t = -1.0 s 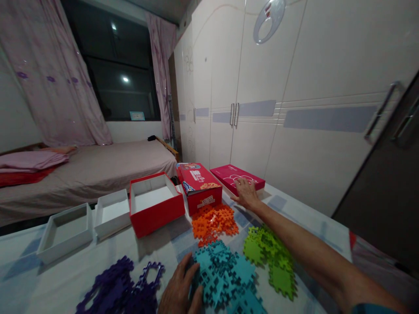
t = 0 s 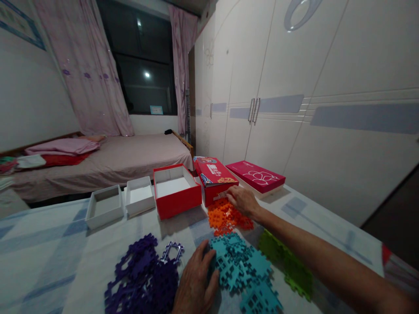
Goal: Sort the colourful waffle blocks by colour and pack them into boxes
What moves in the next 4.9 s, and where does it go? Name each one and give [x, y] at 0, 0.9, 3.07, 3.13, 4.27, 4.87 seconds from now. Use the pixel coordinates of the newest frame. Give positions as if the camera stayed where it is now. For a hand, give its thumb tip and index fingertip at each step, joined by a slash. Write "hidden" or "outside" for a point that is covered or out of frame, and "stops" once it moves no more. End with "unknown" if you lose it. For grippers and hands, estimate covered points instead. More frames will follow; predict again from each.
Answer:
red printed box with hinged lid: [215, 180] [212, 179] [230, 179] stops
bunch of orange waffle blocks: hidden hidden [235, 212] [235, 210] [237, 165] [226, 183]
right hand: [228, 195]/[230, 196] [219, 180]/[217, 179] [232, 214]/[237, 204] [231, 213]/[238, 204] [236, 163]/[242, 158] [250, 238]/[242, 214]

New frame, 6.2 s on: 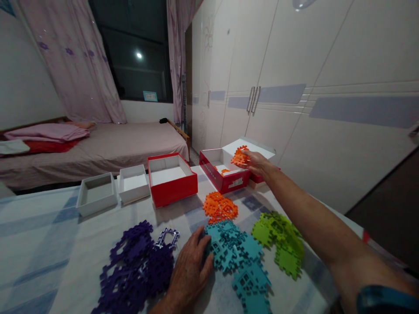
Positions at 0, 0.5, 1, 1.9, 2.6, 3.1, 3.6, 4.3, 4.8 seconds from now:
bunch of orange waffle blocks: [240, 157] [221, 170] [221, 170] hidden hidden hidden hidden hidden hidden
bunch of orange waffle blocks: [225, 209] [220, 207] [231, 208] [221, 169] [221, 169] hidden hidden hidden hidden
orange waffle frame block: hidden hidden hidden [233, 209] [237, 173] [228, 167] [228, 167] [228, 167] hidden
small bunch of orange waffle blocks: hidden hidden [210, 195] [210, 195] [210, 195] [210, 195] [209, 195] [212, 184] [227, 167]
right hand: [242, 153]/[241, 153] [218, 217]/[223, 195] [225, 209]/[228, 202] [235, 160]/[235, 163] [237, 172]/[235, 171] [207, 198]/[204, 185] [208, 205]/[206, 193] [212, 189]/[208, 181] [209, 188]/[210, 181]

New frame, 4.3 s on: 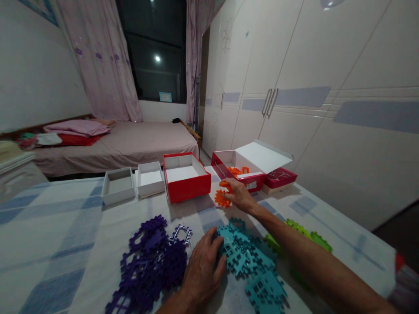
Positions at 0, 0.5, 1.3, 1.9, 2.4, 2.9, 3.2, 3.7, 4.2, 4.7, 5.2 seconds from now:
small bunch of orange waffle blocks: [225, 186] [241, 170] hidden hidden hidden hidden hidden hidden hidden hidden hidden
right hand: [225, 190]/[221, 182] [222, 189]/[223, 182] [247, 163]/[253, 156] [273, 154]/[272, 156] [233, 167]/[242, 160] [233, 174]/[232, 166] [233, 173]/[234, 169] [224, 162]/[229, 162] [228, 176]/[226, 167] [229, 178]/[227, 168] [191, 192]/[191, 178]

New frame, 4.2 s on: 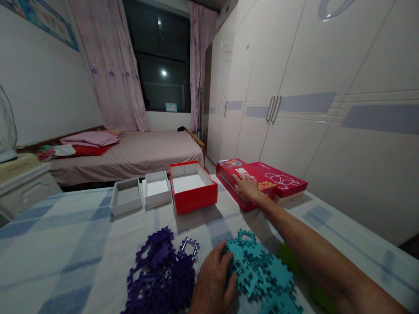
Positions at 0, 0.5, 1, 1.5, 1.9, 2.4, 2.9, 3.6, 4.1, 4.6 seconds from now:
red box with white interior: [193, 187] [193, 187] [192, 187] [284, 170] [392, 238] [359, 232] [356, 232] [354, 232] [369, 238] [369, 238]
green waffle block: hidden hidden hidden hidden [340, 261] [340, 261] [340, 261] [340, 261] [339, 259] [352, 274]
right hand: [235, 185]/[233, 176] [236, 187]/[234, 177] [198, 203]/[197, 189] [332, 211]/[332, 208] outside [410, 249]/[409, 259] [407, 249]/[409, 259] [418, 248]/outside [340, 264]/[334, 248] [344, 273]/[352, 267]

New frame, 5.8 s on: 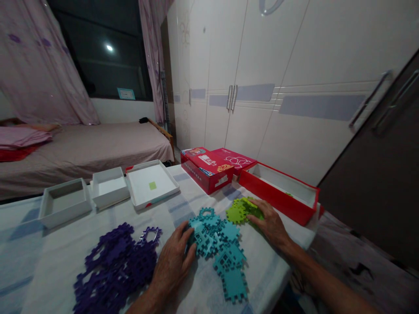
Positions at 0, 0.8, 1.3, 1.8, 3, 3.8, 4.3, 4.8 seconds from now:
bunch of green waffle blocks: [253, 208] [261, 191] [278, 166] [267, 182] hidden hidden hidden hidden
bunch of green waffle blocks: hidden [250, 209] [250, 209] [250, 209] [243, 204] [247, 199] [278, 174] [278, 187]
right hand: [248, 215]/[248, 201] [258, 193]/[260, 190] [275, 165]/[277, 163] [277, 194]/[277, 190] [238, 204]/[242, 196] [245, 196]/[249, 192] [277, 164]/[284, 165] [238, 217]/[238, 214]

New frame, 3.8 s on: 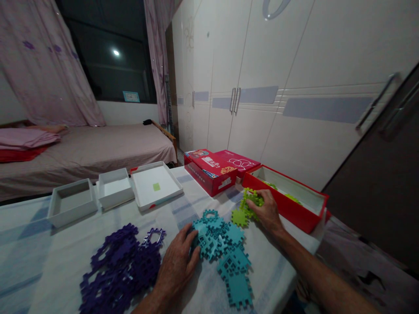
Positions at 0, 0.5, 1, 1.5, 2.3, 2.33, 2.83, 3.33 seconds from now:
shallow white box lid: [156, 185] [156, 185] [156, 185] [156, 185] [156, 185] [156, 185] [154, 185] [166, 165]
bunch of green waffle blocks: [251, 201] [283, 177] [284, 191] [284, 191] hidden hidden hidden hidden
right hand: [249, 198]/[254, 195] [282, 167]/[289, 168] [242, 220]/[242, 217] [241, 222]/[240, 215] [263, 169]/[267, 161] [257, 169]/[260, 161] [172, 201]/[163, 195] [183, 180]/[180, 179]

